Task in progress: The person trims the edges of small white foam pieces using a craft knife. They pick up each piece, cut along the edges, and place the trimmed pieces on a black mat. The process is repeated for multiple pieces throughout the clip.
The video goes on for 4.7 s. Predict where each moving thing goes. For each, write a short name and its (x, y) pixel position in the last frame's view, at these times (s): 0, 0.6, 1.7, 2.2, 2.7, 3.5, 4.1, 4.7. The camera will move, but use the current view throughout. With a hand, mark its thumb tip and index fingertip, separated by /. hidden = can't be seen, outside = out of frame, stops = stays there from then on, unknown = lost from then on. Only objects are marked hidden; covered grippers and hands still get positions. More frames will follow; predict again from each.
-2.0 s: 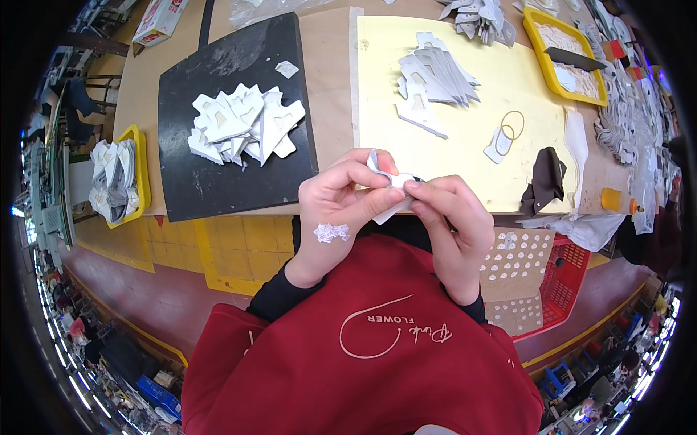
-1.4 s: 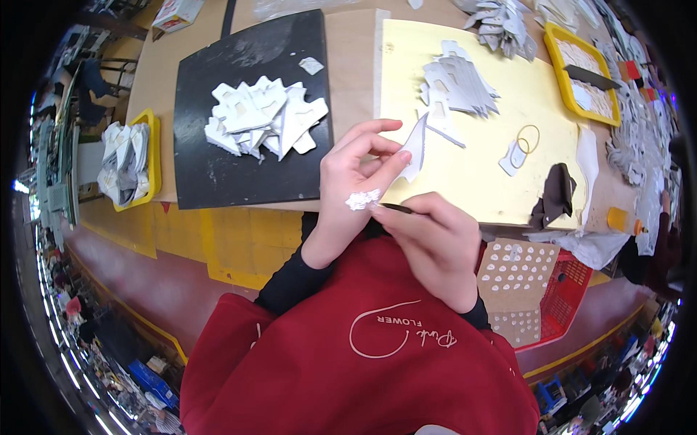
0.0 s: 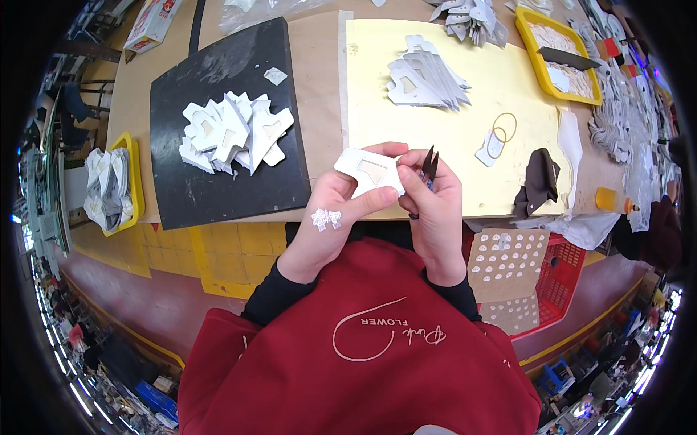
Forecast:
black thread snips: (427, 174) (415, 195) (410, 194) (414, 197) (393, 156) (436, 184) (451, 162) (424, 189)
white foam piece with cutout: (371, 172) (354, 173) (358, 181) (352, 150) (221, 123) stops
white foam piece with cutout: hidden hidden hidden hidden hidden (389, 160) (364, 154) (380, 182)
left hand: (396, 191)/(398, 156) (383, 187)/(379, 157) (383, 189)/(373, 164) (363, 165)/(371, 141) (218, 130)/(215, 129) (392, 174)/(384, 154) (358, 165)/(348, 147) (396, 210)/(400, 172)
right hand: (400, 171)/(400, 165) (400, 201)/(404, 165) (400, 199)/(395, 176) (418, 192)/(402, 171) (378, 160)/(381, 108) (415, 169)/(417, 166) (434, 161)/(445, 137) (402, 190)/(404, 179)

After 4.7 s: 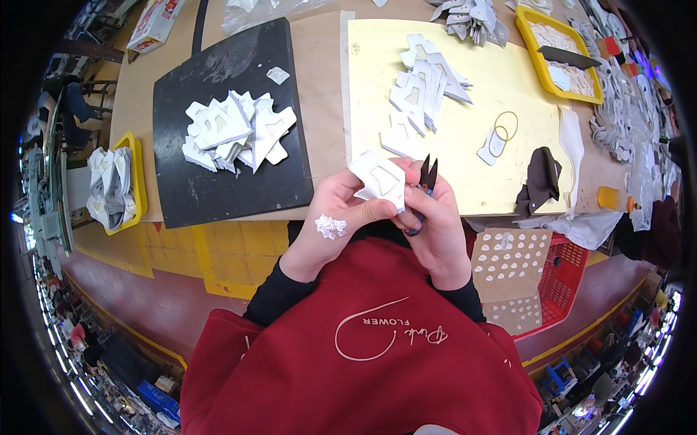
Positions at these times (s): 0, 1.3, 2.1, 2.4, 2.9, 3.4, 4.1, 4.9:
black thread snips: (425, 187) (412, 188) (414, 197) (420, 201) (412, 196) (414, 201) (418, 206) (407, 210)
white foam piece with cutout: (381, 179) (367, 175) (366, 177) (372, 180) (372, 178) (372, 177) (373, 174) (352, 144)
left hand: (397, 207)/(401, 170) (395, 194)/(389, 170) (394, 192)/(388, 171) (395, 194)/(389, 173) (397, 197)/(391, 174) (394, 194)/(391, 175) (394, 195)/(390, 172) (374, 165)/(370, 144)
right hand: (403, 188)/(405, 177) (402, 206)/(398, 181) (402, 204)/(397, 179) (402, 201)/(400, 177) (405, 209)/(403, 176) (412, 203)/(399, 176) (415, 205)/(401, 176) (399, 220)/(390, 195)

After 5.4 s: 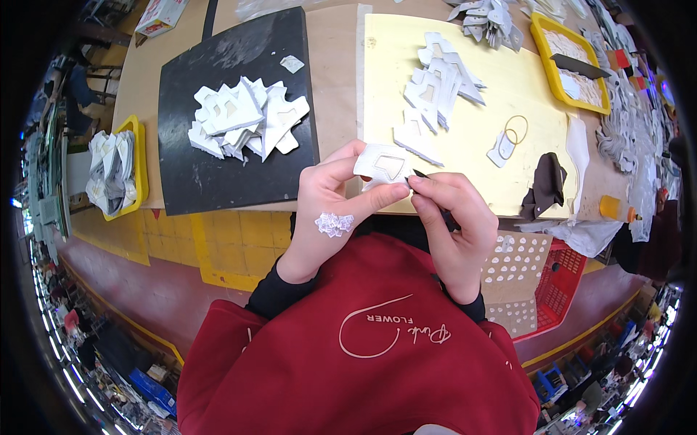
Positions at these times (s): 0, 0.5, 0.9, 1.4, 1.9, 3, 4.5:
black thread snips: (421, 179) (423, 180) (444, 186) (412, 188) (440, 174) (431, 201) (439, 195)
white foam piece with cutout: (384, 164) (384, 169) (380, 163) (280, 113) (252, 114) stops
white foam piece with cutout: (414, 137) (414, 137) (414, 137) (414, 137) (399, 155) (386, 160) (388, 156)
left hand: (401, 190)/(398, 170) (406, 189)/(404, 167) (401, 185)/(402, 163) (269, 121)/(255, 106) (388, 170)/(373, 127) (397, 182)/(401, 161) (394, 182)/(399, 155)
right hand: (416, 195)/(415, 178) (415, 195)/(415, 178) (431, 202)/(436, 175) (398, 189)/(398, 152) (415, 174)/(421, 164) (418, 199)/(417, 169) (433, 205)/(426, 174)

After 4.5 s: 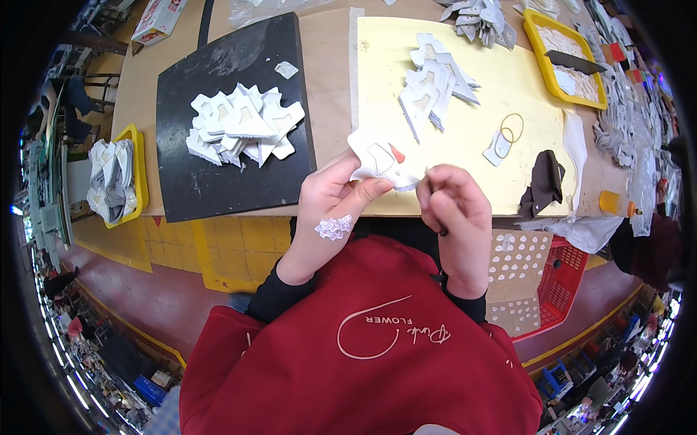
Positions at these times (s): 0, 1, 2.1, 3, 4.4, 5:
black thread snips: (433, 196) (371, 203) (465, 152) (448, 171) (419, 181) (423, 190)
white foam piece with cutout: (381, 159) (391, 145) (237, 113) stops
white foam piece with cutout: (416, 107) (416, 107) (428, 173) (388, 178) (373, 183) (375, 184)
left hand: (389, 184)/(393, 157) (372, 153)/(365, 145) (411, 190)/(409, 176) (407, 198)/(415, 167) (402, 191)/(394, 179) (403, 192)/(396, 179)
right hand: (428, 206)/(420, 176) (376, 227)/(354, 204) (433, 148)/(436, 134) (419, 178)/(425, 160) (412, 199)/(409, 178) (413, 201)/(410, 178)

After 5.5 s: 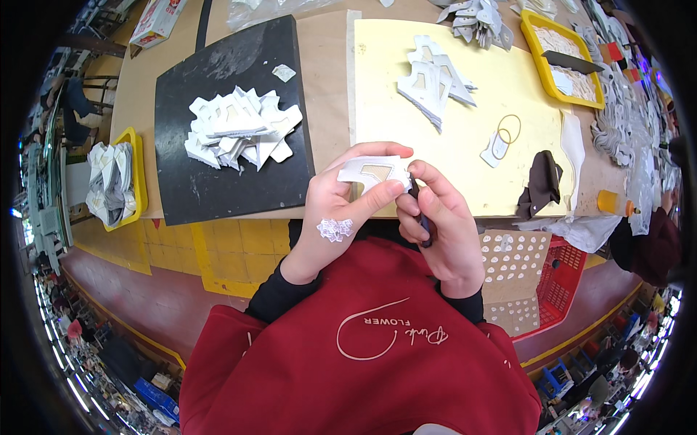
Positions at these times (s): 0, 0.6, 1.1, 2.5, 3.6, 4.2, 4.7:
black thread snips: (419, 204) (397, 201) (378, 199) (437, 181) (428, 194) (416, 187) (416, 194)
white foam piece with cutout: (376, 173) (373, 162) (386, 153) (234, 118) stops
white foam piece with cutout: hidden hidden (424, 97) (387, 171) (369, 175) (372, 183) (372, 183)
left hand: (399, 184)/(401, 157) (385, 170)/(382, 156) (382, 160)/(380, 150) (375, 170)/(370, 146) (397, 187)/(396, 171) (394, 189)/(389, 173) (393, 189)/(388, 172)
right hand: (425, 188)/(405, 171) (399, 187)/(401, 153) (376, 218)/(367, 199) (418, 182)/(424, 150) (413, 199)/(419, 162) (410, 200)/(407, 175) (409, 200)/(405, 172)

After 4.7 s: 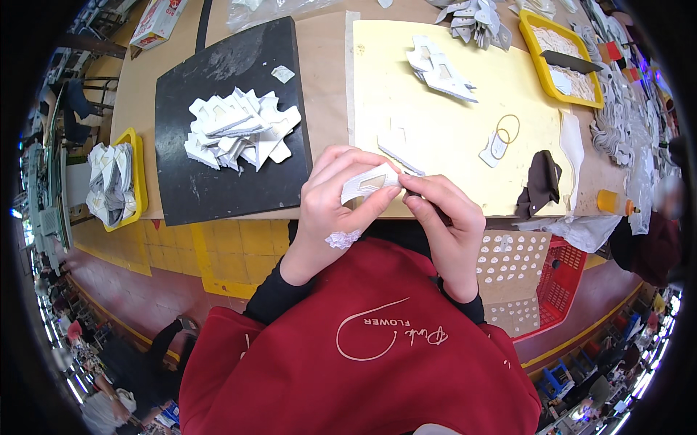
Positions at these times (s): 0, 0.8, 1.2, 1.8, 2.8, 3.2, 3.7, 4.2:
black thread snips: (415, 194) (434, 198) (443, 200) (427, 194) (421, 202) (419, 205) (432, 199) hidden
white foam piece with cutout: (370, 183) (372, 144) (408, 190) (406, 177) (384, 176) (383, 175) (396, 165) (315, 111)
left hand: (391, 189)/(386, 172) (375, 161)/(370, 150) (405, 204)/(399, 195) (406, 198)/(393, 193) (392, 196)/(380, 189) (393, 193)/(381, 186) (391, 182)/(383, 177) (297, 137)/(291, 134)
right hand: (408, 199)/(404, 172) (388, 230)/(372, 203) (414, 198)/(421, 184) (416, 182)/(411, 200) (404, 206)/(403, 183) (407, 208)/(402, 188) (425, 200)/(415, 176) (381, 232)/(361, 200)

